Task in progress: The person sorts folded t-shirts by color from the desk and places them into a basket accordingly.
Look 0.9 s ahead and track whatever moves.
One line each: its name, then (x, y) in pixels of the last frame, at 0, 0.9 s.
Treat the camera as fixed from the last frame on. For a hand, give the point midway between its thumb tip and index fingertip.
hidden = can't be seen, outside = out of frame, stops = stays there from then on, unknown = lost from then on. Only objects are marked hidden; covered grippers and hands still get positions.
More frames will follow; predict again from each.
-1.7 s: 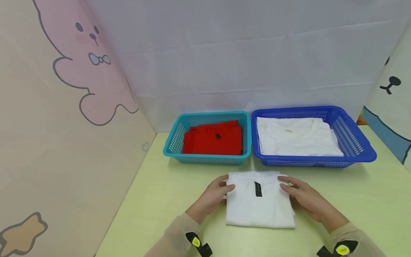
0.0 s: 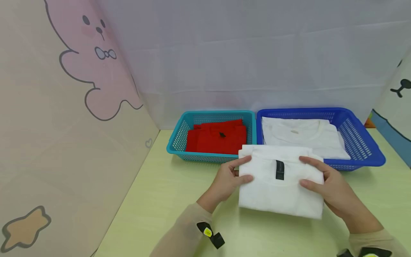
folded white t-shirt with black label: (281, 182) (301, 133)
left hand: (251, 167) (278, 121)
right hand: (298, 168) (316, 119)

